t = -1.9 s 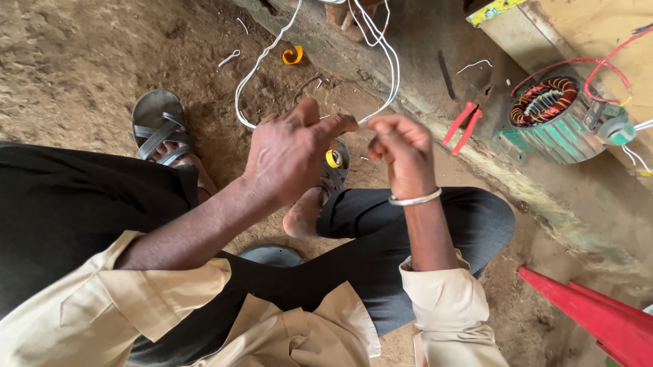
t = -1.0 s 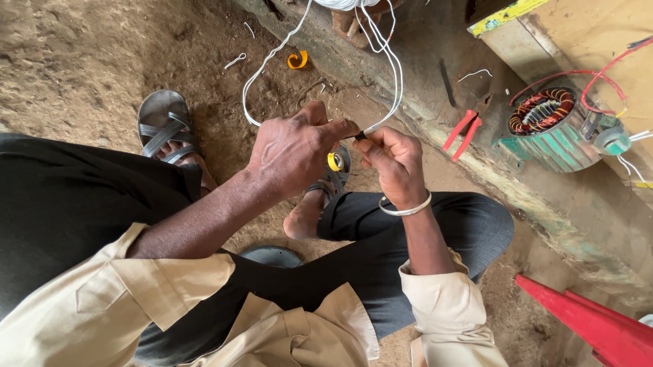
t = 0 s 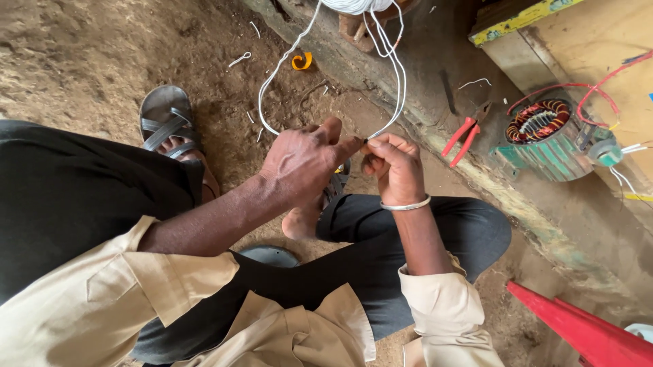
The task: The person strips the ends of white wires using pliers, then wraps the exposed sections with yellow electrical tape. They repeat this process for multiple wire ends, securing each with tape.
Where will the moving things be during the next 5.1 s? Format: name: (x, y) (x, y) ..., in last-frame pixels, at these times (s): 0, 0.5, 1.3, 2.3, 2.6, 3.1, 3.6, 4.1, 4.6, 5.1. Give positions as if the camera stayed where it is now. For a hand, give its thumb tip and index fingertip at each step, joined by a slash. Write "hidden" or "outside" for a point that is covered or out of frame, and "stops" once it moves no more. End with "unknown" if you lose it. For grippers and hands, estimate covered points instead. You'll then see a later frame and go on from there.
yellow tape roll: (340, 169) (340, 169) (340, 169) (334, 162) (338, 158) (353, 145) (352, 150) (355, 162) (344, 155) (346, 160)
long spliced white wire: (364, 142) (357, 144) (364, 143) (371, 141) (366, 145) (382, 147) (382, 144) (375, 142) stops
left hand: (326, 157)/(360, 135) (329, 151)/(340, 137) (315, 140)/(333, 136) (316, 129)/(325, 126) (323, 133)/(322, 130) (336, 146)/(341, 125) (337, 147)/(355, 126) (339, 148)/(353, 130) (326, 134)/(347, 126) (334, 139)/(334, 123)
right hand: (377, 141)/(372, 148) (374, 141)/(369, 148) (404, 125)/(399, 132) (331, 177)/(338, 164) (323, 148)/(327, 139) (347, 161)/(351, 130) (339, 167)/(349, 130) (372, 159)/(345, 146) (365, 162)/(351, 145) (358, 152)/(354, 123)

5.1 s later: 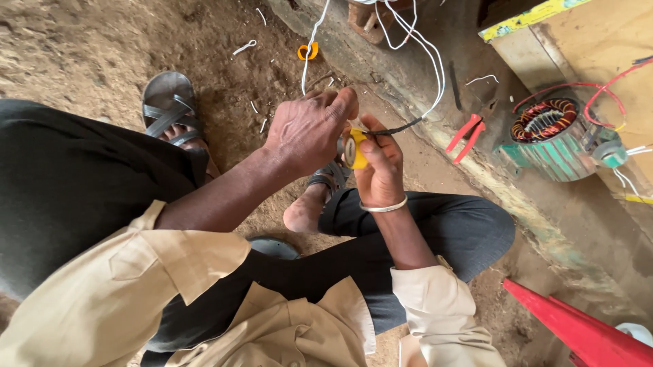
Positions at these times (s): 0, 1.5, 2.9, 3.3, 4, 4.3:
yellow tape roll: (355, 150) (361, 148) (351, 110) (346, 145) (361, 146) (366, 103)
long spliced white wire: (380, 133) (380, 127) (366, 130) (371, 129) (381, 132) (383, 123)
left hand: (342, 129)/(342, 113) (338, 123)/(351, 106) (327, 124)/(344, 107) (333, 116)/(350, 111) (343, 131)/(360, 114) (340, 123)/(354, 118)
right hand: (365, 143)/(361, 114) (377, 141)/(373, 108) (408, 141)/(380, 117) (355, 149)/(379, 102) (360, 152)/(401, 98) (414, 148)/(398, 103)

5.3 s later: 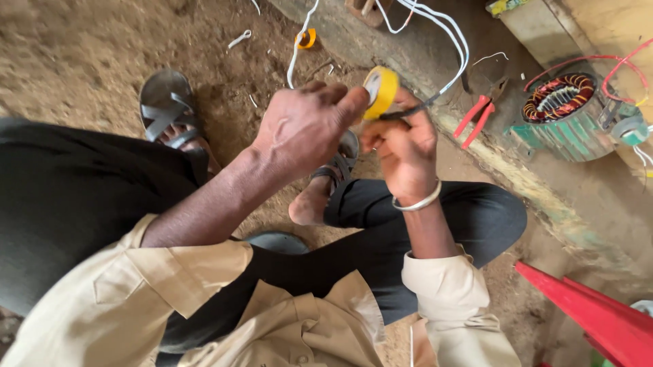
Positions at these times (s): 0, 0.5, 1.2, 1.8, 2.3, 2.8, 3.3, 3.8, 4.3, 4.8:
yellow tape roll: (380, 93) (362, 131) (360, 128) (363, 136) (356, 119) (359, 124) (358, 122) (355, 116) (365, 139) (347, 119)
long spliced white wire: (389, 116) (382, 106) (375, 105) (376, 114) (384, 120) (386, 124) (394, 126) (378, 127) (351, 126) (381, 125)
left hand: (344, 116)/(358, 105) (338, 98)/(356, 90) (336, 103)/(347, 96) (337, 111)/(349, 103) (338, 124)/(347, 109) (348, 136)/(352, 120) (333, 137)/(350, 124) (327, 134)/(343, 118) (320, 119)/(337, 110) (350, 124)/(328, 134)
right hand: (390, 136)/(391, 102) (378, 142)/(385, 87) (373, 131)/(380, 88) (376, 127)/(382, 84) (366, 114)/(380, 82) (363, 114)/(377, 94) (363, 123)/(368, 108) (370, 132)/(366, 117) (384, 145)/(372, 118) (361, 132)/(371, 95)

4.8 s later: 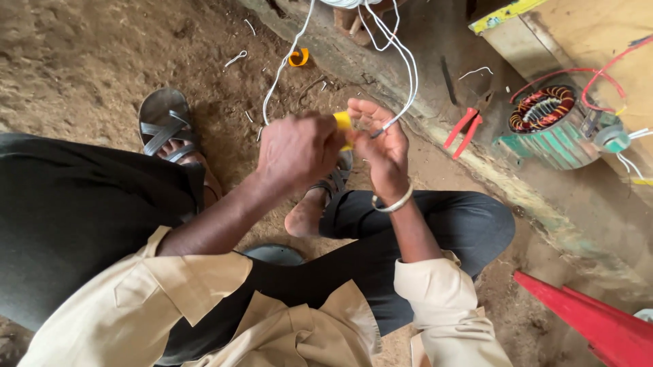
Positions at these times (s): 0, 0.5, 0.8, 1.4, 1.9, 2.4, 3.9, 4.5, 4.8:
yellow tape roll: (342, 128) (354, 156) (357, 126) (355, 131) (360, 160) (353, 133) (358, 152) (350, 139) (342, 116)
long spliced white wire: (375, 134) (360, 133) (381, 129) (386, 129) (362, 134) (381, 127) (357, 122) (366, 116) (352, 107)
left hand: (345, 133)/(324, 142) (333, 136)/(343, 126) (329, 147)/(338, 128) (343, 150)/(344, 124) (326, 136)/(341, 127) (334, 136)/(343, 124) (329, 122)/(343, 113) (315, 113)/(322, 108) (327, 121)/(327, 106)
right hand: (356, 141)/(365, 105) (360, 157)/(373, 102) (354, 126)/(369, 114) (367, 121)/(386, 104) (366, 152)/(367, 114) (364, 124)/(378, 93) (363, 149)/(370, 107) (365, 143)/(369, 112) (366, 137)/(368, 141)

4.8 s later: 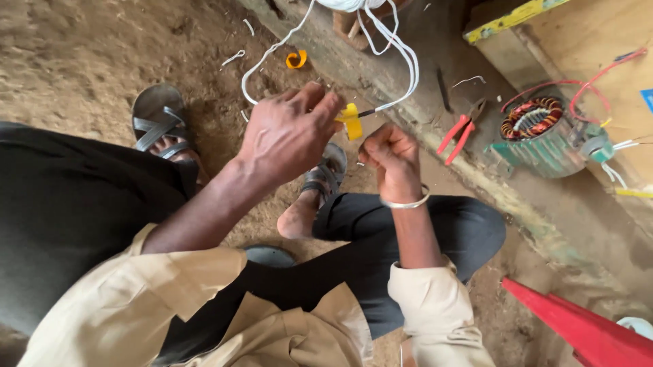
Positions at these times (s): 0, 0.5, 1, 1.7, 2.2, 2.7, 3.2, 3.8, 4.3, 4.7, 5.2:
yellow tape roll: (351, 122) (374, 157) (361, 154) (367, 159) (359, 127) (374, 146) (356, 135) (358, 131) (351, 114) (365, 155) (372, 149)
long spliced white wire: (361, 114) (367, 128) (369, 129) (364, 132) (381, 135) (357, 126) (364, 129) (377, 130) (364, 127) (355, 134) (357, 138)
left hand: (336, 126)/(337, 111) (337, 136)/(346, 117) (336, 144)/(343, 126) (334, 140)/(342, 131) (343, 148)/(345, 140) (329, 124)/(338, 113) (334, 140)/(347, 125) (338, 153)/(340, 132) (328, 143)/(340, 129) (336, 142)/(336, 131) (335, 147)/(339, 135)
right hand: (372, 144)/(373, 148) (378, 146)/(373, 112) (364, 134)/(376, 102) (365, 140)/(371, 113) (371, 140)/(386, 101) (396, 164)/(362, 138) (358, 144)/(364, 103) (362, 127)/(370, 114) (371, 128)/(375, 115) (363, 138)/(368, 108) (378, 134)/(369, 110)

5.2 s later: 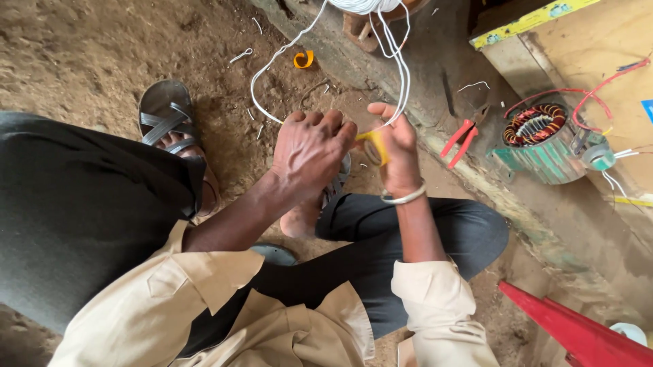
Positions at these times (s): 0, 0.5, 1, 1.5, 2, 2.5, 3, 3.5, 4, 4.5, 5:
yellow tape roll: (377, 148) (371, 147) (370, 151) (361, 143) (390, 123) (427, 98) (474, 66) (453, 77) (434, 86) (401, 70) (392, 67)
long spliced white wire: (361, 137) (357, 138) (355, 141) (376, 137) (355, 125) (400, 129) (257, 137) (254, 122) (221, 94) (217, 88) (217, 88)
short white wire loop: (390, 56) (390, 56) (390, 56) (390, 56) (390, 56) (390, 56) (390, 56) (390, 56) (374, 81) (382, 67) (376, 54)
left hand: (339, 144)/(344, 132) (343, 148)/(343, 134) (345, 149)/(341, 135) (349, 154)/(349, 137) (321, 127)/(316, 121) (375, 125)/(373, 88) (368, 151)/(359, 139) (384, 120)/(390, 76) (348, 101)/(351, 88) (367, 88)/(376, 60) (368, 71)/(357, 50)
right hand: (383, 133)/(374, 108) (379, 129)/(371, 105) (371, 123)/(370, 107) (363, 122)/(365, 112) (374, 149)/(371, 157) (540, 165)/(523, 175) (457, 52)/(462, 54) (417, 55)/(408, 58) (424, 56)/(411, 74) (402, 79)/(415, 41) (395, 54)/(392, 65)

